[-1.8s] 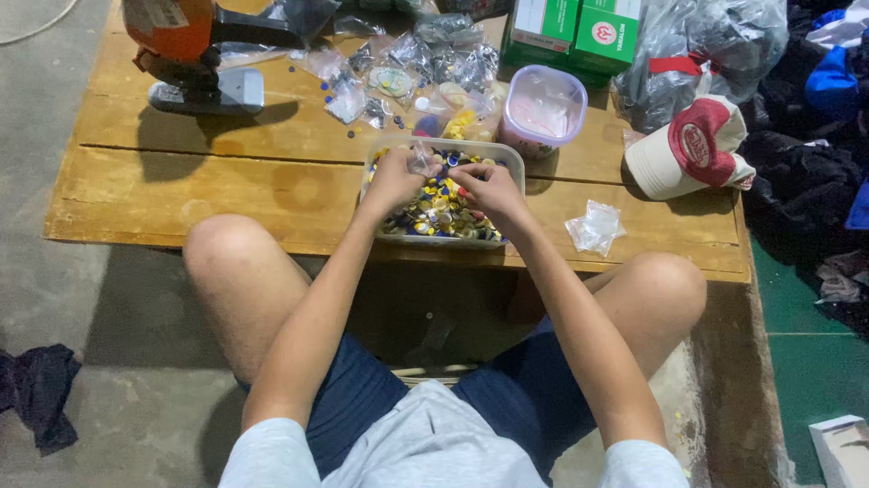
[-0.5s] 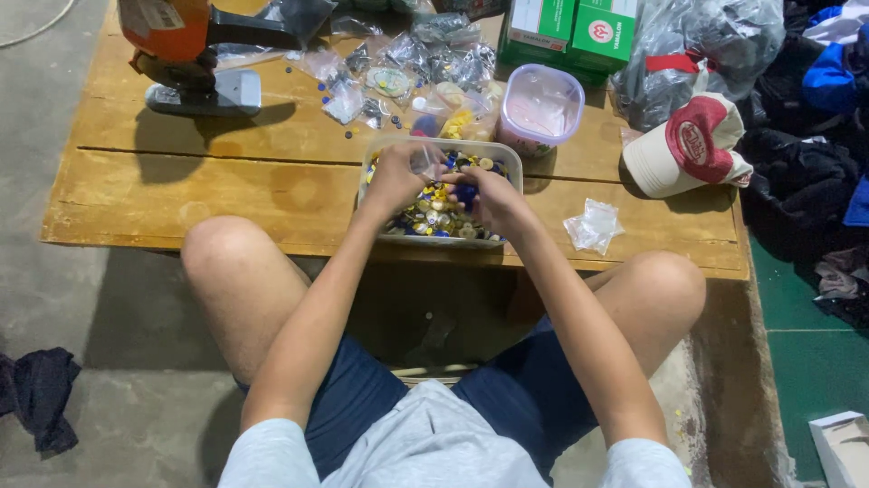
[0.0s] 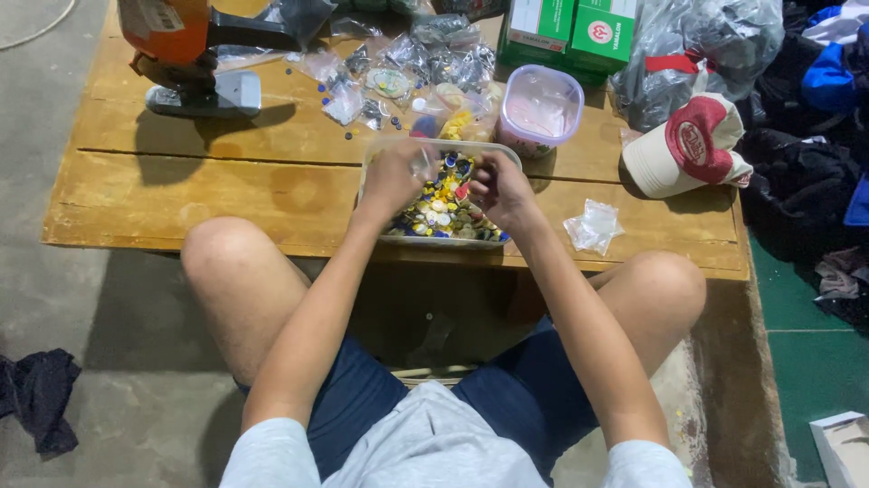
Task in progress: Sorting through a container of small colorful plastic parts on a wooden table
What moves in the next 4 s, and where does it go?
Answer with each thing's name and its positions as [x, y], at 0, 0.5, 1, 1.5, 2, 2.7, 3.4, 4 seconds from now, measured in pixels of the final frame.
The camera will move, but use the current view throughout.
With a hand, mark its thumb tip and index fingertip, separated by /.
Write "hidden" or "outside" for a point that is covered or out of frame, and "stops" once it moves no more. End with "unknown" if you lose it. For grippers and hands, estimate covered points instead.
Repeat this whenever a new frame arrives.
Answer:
small clear plastic bag: [424, 163] [428, 178] [425, 169] [413, 153] [411, 160] [411, 159] [414, 159] [447, 175]
handful of blue buttons: hidden hidden hidden hidden hidden [473, 173] [473, 172] [467, 190]
left hand: [432, 175]/[437, 161] [424, 190]/[432, 183] [433, 177]/[431, 170] [438, 152]/[433, 151] [441, 154]/[439, 157] [439, 153]/[437, 155] [441, 155]/[438, 157] [468, 171]/[471, 168]
right hand: [481, 152]/[480, 165] [455, 173]/[452, 160] [455, 171]/[453, 163] [453, 160]/[454, 156] [450, 160]/[445, 150] [446, 168]/[445, 154] [444, 167]/[446, 163] [476, 153]/[459, 163]

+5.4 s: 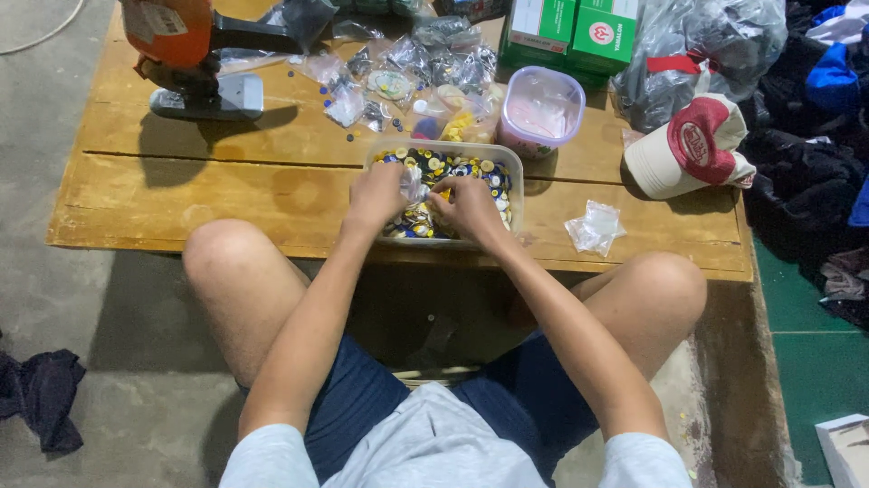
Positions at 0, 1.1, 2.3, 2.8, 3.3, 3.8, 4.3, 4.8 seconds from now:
small clear plastic bag: [413, 184] [441, 192] [427, 181] [410, 178] [417, 175] [426, 178] [409, 158] [422, 176]
left hand: [403, 196]/[410, 184] [433, 196]/[456, 184] [421, 195]/[429, 178] [405, 191]/[403, 180] [414, 188]/[422, 176] [427, 188]/[429, 171] [427, 169]/[423, 163] [414, 187]/[424, 176]
right hand: [430, 194]/[430, 194] [461, 161]/[443, 173] [496, 165]/[481, 162] [469, 157]/[468, 187] [471, 163]/[483, 189] [466, 209]/[490, 221] [472, 221]/[490, 219] [468, 216]/[479, 222]

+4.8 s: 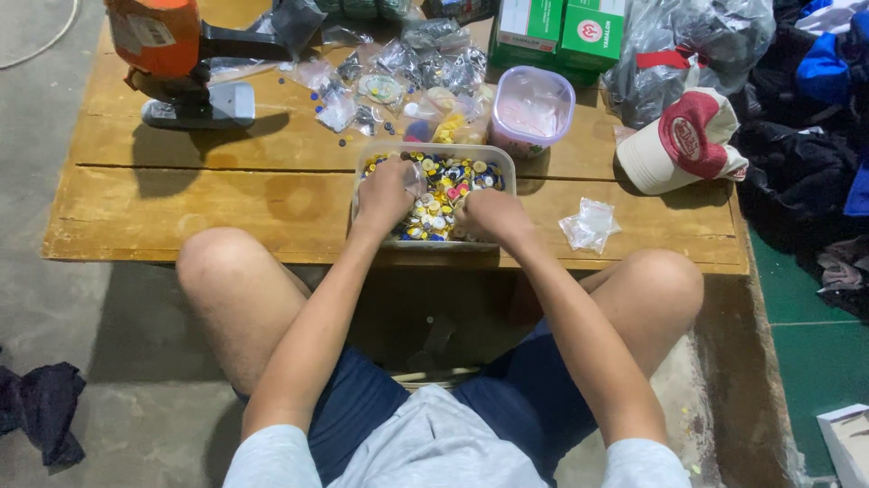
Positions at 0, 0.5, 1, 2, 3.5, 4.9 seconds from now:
handful of blue buttons: hidden hidden hidden hidden [462, 200] [483, 185]
left hand: [407, 190]/[416, 179] [422, 197]/[430, 176] [407, 191]/[415, 175] [400, 187]/[420, 175] [438, 183]/[432, 176] [421, 190]/[425, 181]
right hand: [461, 217]/[473, 223] [501, 144]/[505, 168] [502, 144]/[510, 168] [446, 171]/[457, 198] [449, 173]/[444, 185] [481, 152]/[484, 169]

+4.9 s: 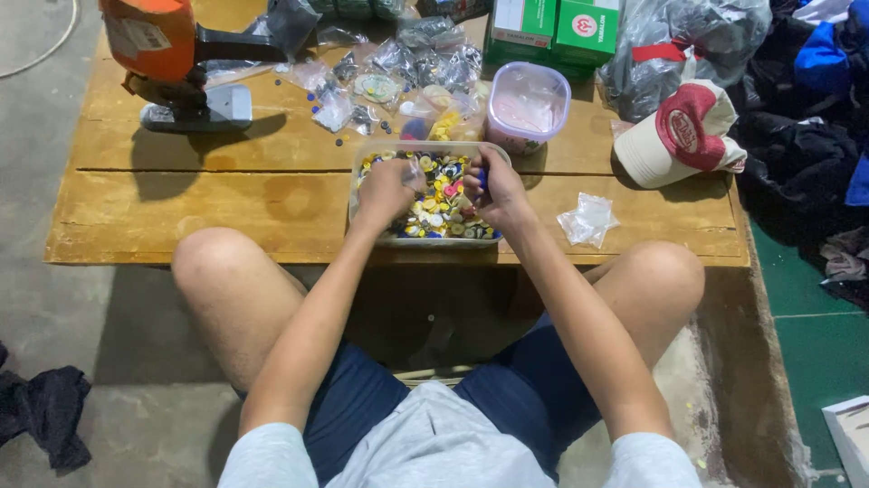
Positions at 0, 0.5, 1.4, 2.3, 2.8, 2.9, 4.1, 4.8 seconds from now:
small clear plastic bag: [414, 176] [404, 165] [401, 162] [405, 186] [413, 178] [411, 172] [405, 160] [457, 196]
left hand: [418, 187]/[422, 178] [437, 175]/[433, 169] [435, 174]/[428, 166] [396, 200]/[400, 187] [396, 187]/[408, 179] [398, 184]/[409, 175] [430, 159]/[427, 171] [472, 213]/[472, 186]
right hand: [477, 147]/[480, 164] [443, 162]/[441, 180] [444, 159]/[440, 164] [466, 156]/[450, 156] [455, 163]/[443, 165] [458, 162]/[447, 165] [469, 145]/[463, 157] [509, 118]/[497, 159]

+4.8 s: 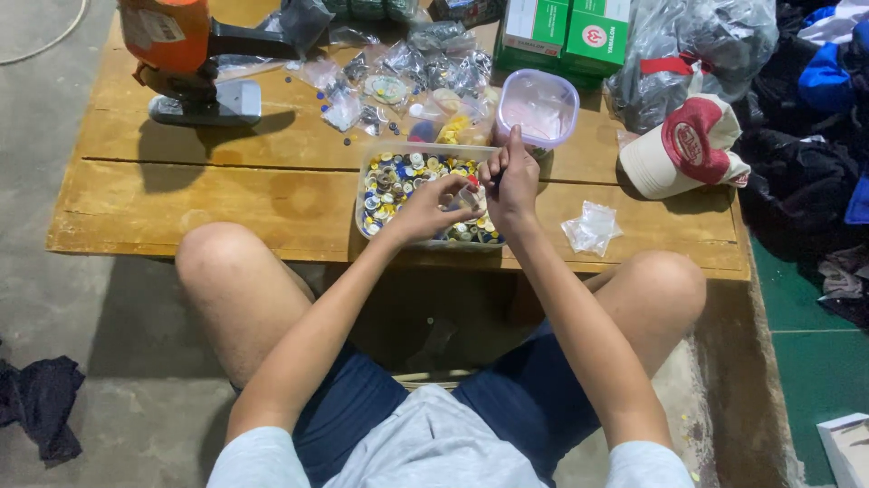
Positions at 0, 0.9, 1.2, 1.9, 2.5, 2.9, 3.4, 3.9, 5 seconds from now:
small clear plastic bag: [464, 199] [468, 198] [466, 197] [467, 196] [467, 194] [467, 194] [468, 192] [465, 193] [396, 171]
handful of blue buttons: [497, 176] [493, 171] [494, 175] [500, 171] [499, 172] [498, 171] [496, 170] [464, 199] hidden
left hand: [478, 217]/[479, 190] [488, 217]/[482, 187] [488, 216]/[478, 182] [492, 216]/[483, 182] [488, 215]/[478, 182] [486, 209]/[479, 174] [489, 209]/[483, 170] [484, 209]/[477, 176] [410, 177]/[398, 182]
right hand: [519, 124]/[505, 164] [518, 127]/[490, 165] [520, 130]/[481, 151] [502, 158]/[521, 103] [503, 159]/[519, 100] [491, 167]/[517, 97] [513, 151]/[500, 97] [504, 160]/[470, 112] [481, 204]/[486, 185]

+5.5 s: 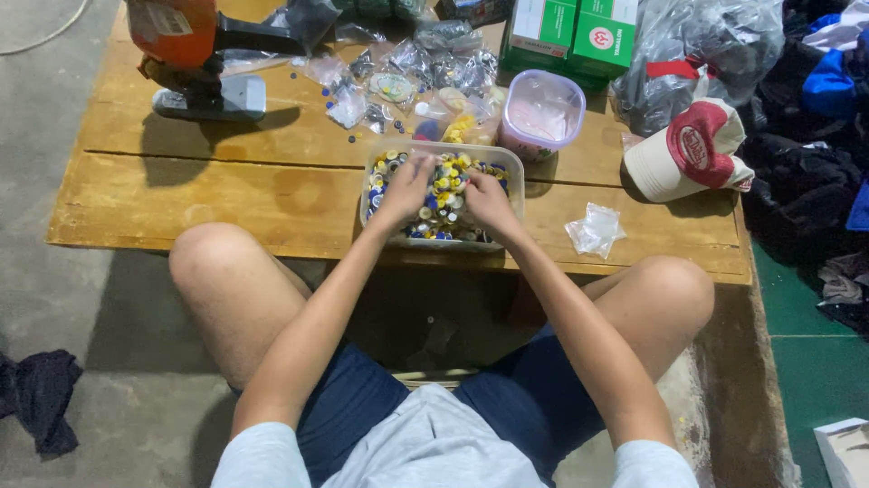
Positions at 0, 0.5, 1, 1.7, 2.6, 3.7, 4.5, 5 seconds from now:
small clear plastic bag: [421, 163] [400, 157] [426, 173] [411, 163] [413, 169] [411, 160] [412, 159] [406, 156]
left hand: [437, 158]/[442, 164] [415, 148]/[417, 150] [446, 185]/[432, 159] [424, 166]/[424, 157] [428, 177]/[428, 172] [432, 167]/[429, 165] [438, 160]/[432, 165] [429, 153]/[428, 149]
right hand: [466, 190]/[449, 191] [468, 183]/[450, 174] [447, 193]/[450, 179] [463, 176]/[457, 169] [458, 183]/[452, 178] [443, 177]/[443, 172] [451, 170]/[448, 160] [449, 166]/[447, 156]

